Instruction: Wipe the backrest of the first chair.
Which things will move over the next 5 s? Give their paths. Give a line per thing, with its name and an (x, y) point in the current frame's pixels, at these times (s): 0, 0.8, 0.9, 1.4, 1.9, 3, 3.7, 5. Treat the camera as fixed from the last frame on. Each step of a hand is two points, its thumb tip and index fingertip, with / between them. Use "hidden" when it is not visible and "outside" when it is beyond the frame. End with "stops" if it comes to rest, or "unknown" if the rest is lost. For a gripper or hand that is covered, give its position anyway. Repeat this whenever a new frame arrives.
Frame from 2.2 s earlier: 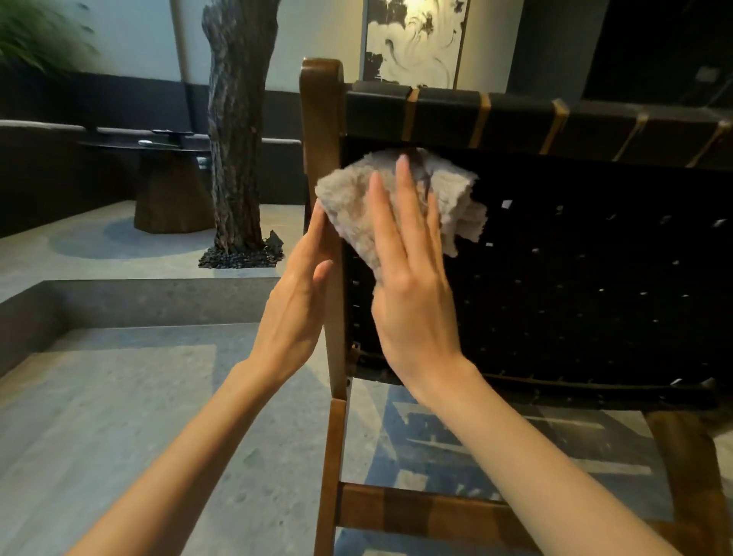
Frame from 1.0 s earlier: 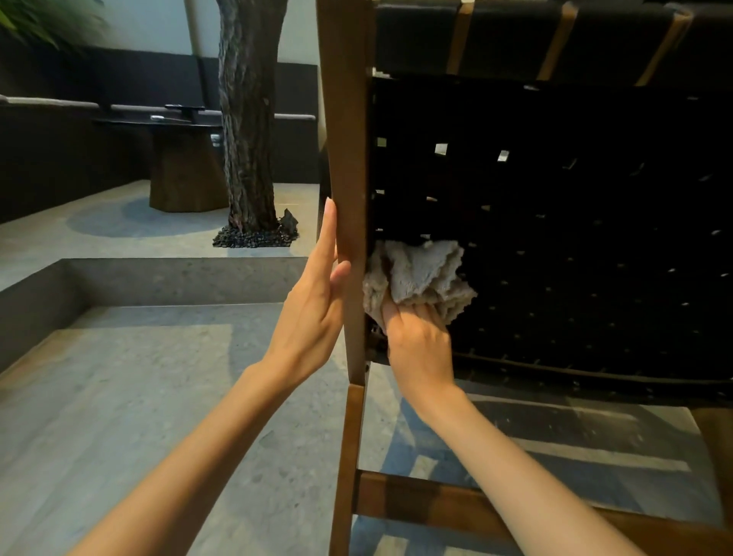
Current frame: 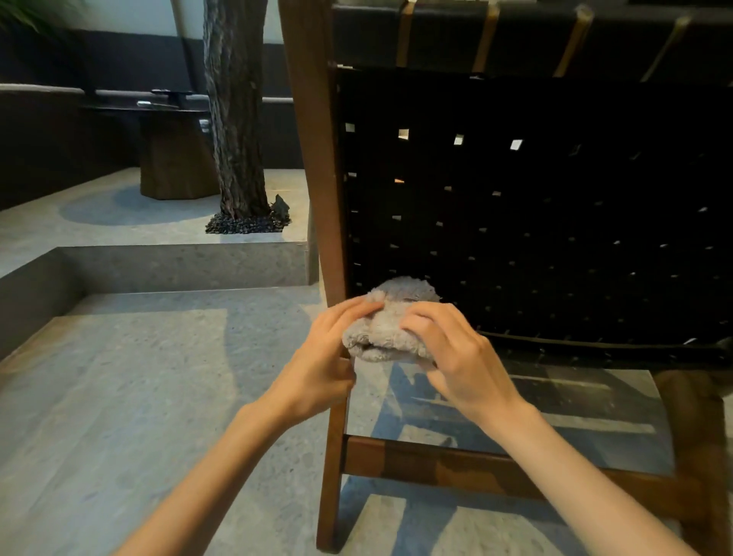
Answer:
gray cleaning cloth: (391, 320) (401, 350) (395, 345) (376, 322) (461, 337) (727, 356) outside (566, 352)
left hand: (358, 366)/(386, 310) (376, 336)/(394, 333) (362, 338)/(377, 335) (353, 360)/(334, 306) (422, 370)/(425, 317) (595, 358)/(624, 324) (603, 365)/(617, 339) (485, 364)/(488, 323)
right hand: (423, 348)/(403, 319) (412, 375)/(404, 321) (418, 365)/(404, 321) (382, 343)/(368, 327) (483, 379)/(458, 347) outside/(723, 345) outside (576, 360)/(566, 315)

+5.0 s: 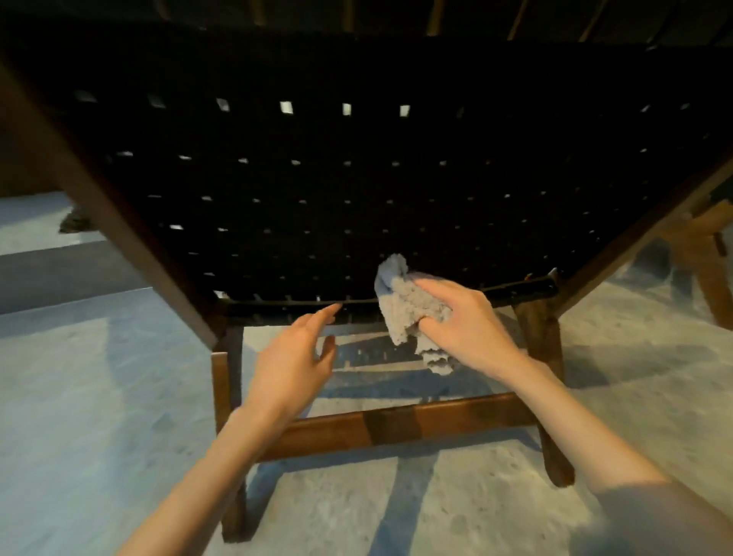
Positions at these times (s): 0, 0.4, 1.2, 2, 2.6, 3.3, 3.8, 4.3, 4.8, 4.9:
gray cleaning cloth: (410, 310) (152, 206) (221, 336) (115, 325) outside (6, 96) (159, 275) (214, 343) (221, 390) (215, 381)
left hand: (337, 335)/(337, 294) (146, 322)/(122, 270) (159, 343)/(133, 270) (46, 306)/(65, 297) outside outside (142, 276)/(117, 241) (198, 340)/(193, 320) (211, 363)/(212, 351) (208, 358)/(213, 347)
right hand: (418, 316)/(409, 274) (166, 231)/(164, 151) (231, 340)/(227, 343) (164, 295)/(155, 280) outside (49, 109)/(46, 81) (174, 283)/(173, 258) (219, 347)/(222, 330) (220, 372)/(232, 355) (214, 367)/(229, 348)

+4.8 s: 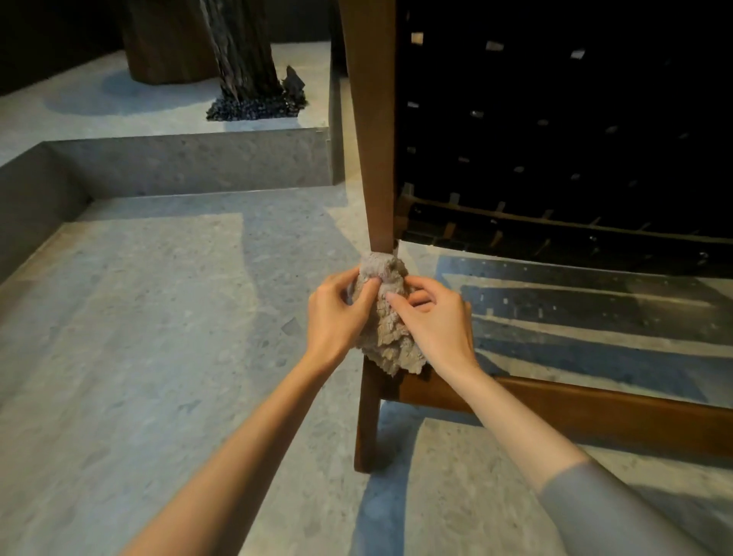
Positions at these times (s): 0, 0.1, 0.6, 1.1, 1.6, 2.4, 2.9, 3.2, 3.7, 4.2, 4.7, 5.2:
gray cleaning cloth: (385, 312) (381, 300) (377, 322) (369, 388) (369, 468) (468, 442) (493, 393) (481, 337) (474, 388) (457, 387) (529, 400) (728, 435)
left hand: (377, 277)/(380, 262) (376, 270)/(383, 257) (374, 306)/(384, 314) (360, 381)/(359, 404) (364, 455)/(369, 461) (418, 390)/(424, 393) (430, 371)/(438, 359) (417, 352)/(440, 331) (460, 394)/(439, 358) (441, 408)/(423, 354) (512, 415)/(503, 366) (694, 443)/(697, 398)
right hand: (387, 290)/(400, 273) (384, 283)/(401, 262) (383, 311)/(376, 304) (371, 391)/(388, 359) (364, 463)/(368, 450) (477, 413)/(486, 404) (536, 353)/(519, 343) (552, 373)/(541, 367) (475, 416)/(485, 387) (455, 421)/(462, 350) (544, 443)/(553, 375) (715, 457)/outside

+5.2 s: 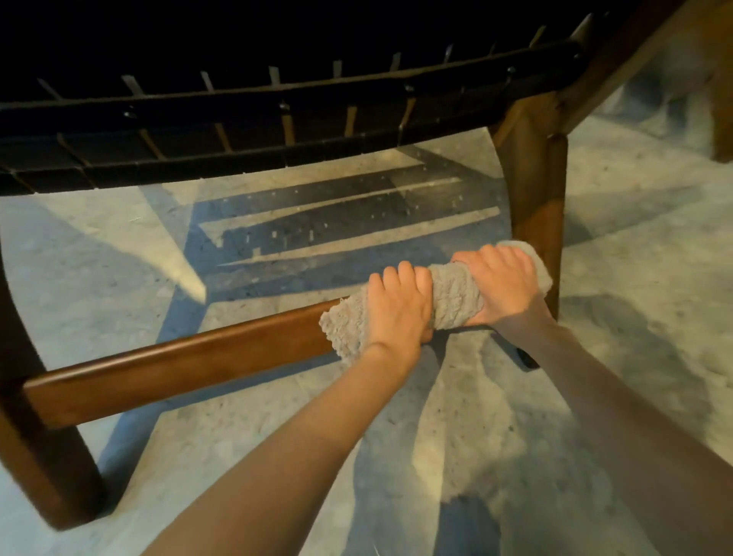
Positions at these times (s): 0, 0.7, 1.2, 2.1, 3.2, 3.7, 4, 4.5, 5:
gray cleaning cloth: (444, 298) (324, 327) (157, 370) (360, 318) (473, 292) outside hidden hidden hidden
left hand: (421, 317)/(412, 275) (313, 375)/(283, 323) (135, 424)/(93, 379) (357, 327)/(330, 284) (445, 273)/(443, 258) outside unknown
right hand: (442, 321)/(457, 270) (353, 349)/(346, 295) (147, 423)/(161, 318) (379, 341)/(360, 285) (519, 273)/(490, 247) outside unknown

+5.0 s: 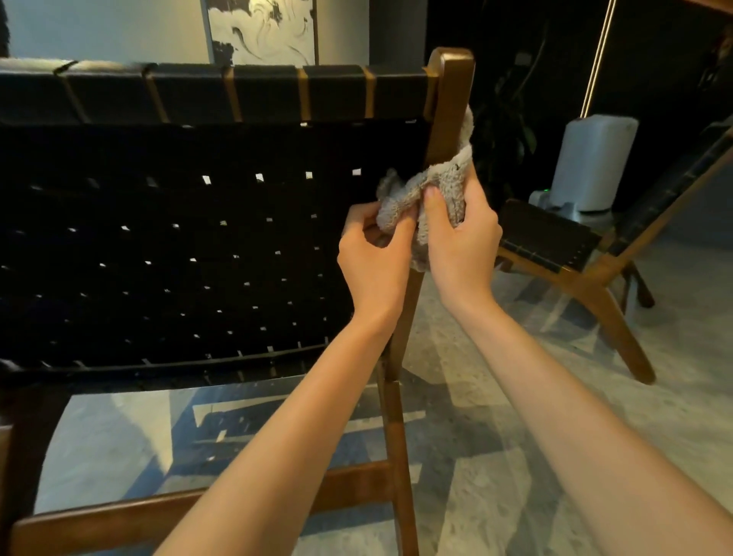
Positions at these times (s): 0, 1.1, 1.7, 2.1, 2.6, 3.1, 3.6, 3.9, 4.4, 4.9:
gray cleaning cloth: (424, 201) (385, 351) (388, 387) (390, 390) (399, 448) (406, 477) (404, 500) (405, 508) (404, 504) (407, 530)
left hand: (409, 213)/(392, 198) (384, 359)/(376, 346) (376, 382)/(368, 367) (382, 386)/(383, 372) (394, 446)/(391, 427) (403, 491)/(393, 451) (399, 519)/(398, 506) (402, 522)/(398, 500) (400, 517)/(399, 495) outside
right hand: (435, 190)/(458, 155) (403, 353)/(398, 363) (392, 376)/(388, 375) (391, 382)/(388, 370) (401, 449)/(398, 439) (410, 496)/(400, 489) (405, 503)/(408, 473) (410, 497)/(405, 481) (407, 494)/(400, 476) (413, 535)/(410, 549)

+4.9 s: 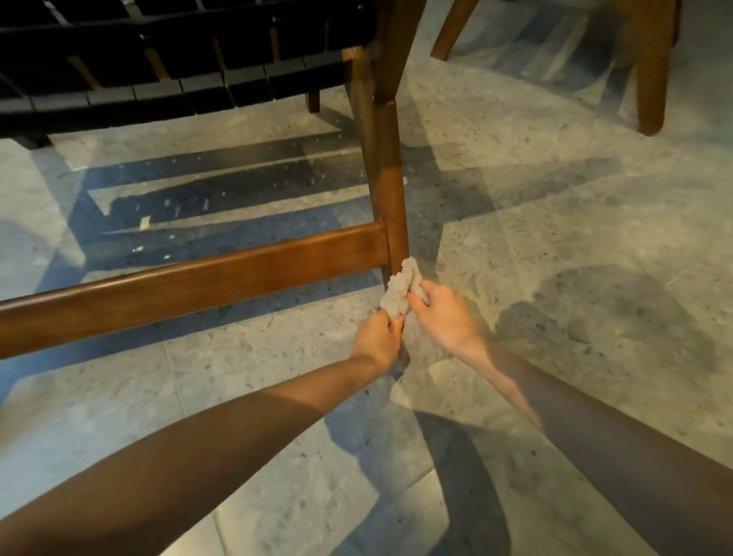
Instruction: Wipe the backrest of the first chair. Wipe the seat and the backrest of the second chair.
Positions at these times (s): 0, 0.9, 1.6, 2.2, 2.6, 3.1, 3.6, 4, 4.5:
gray cleaning cloth: (402, 291) outside hidden hidden hidden hidden hidden hidden hidden
left hand: (399, 316)/(395, 327) outside unknown
right hand: (410, 294)/(407, 307) outside unknown

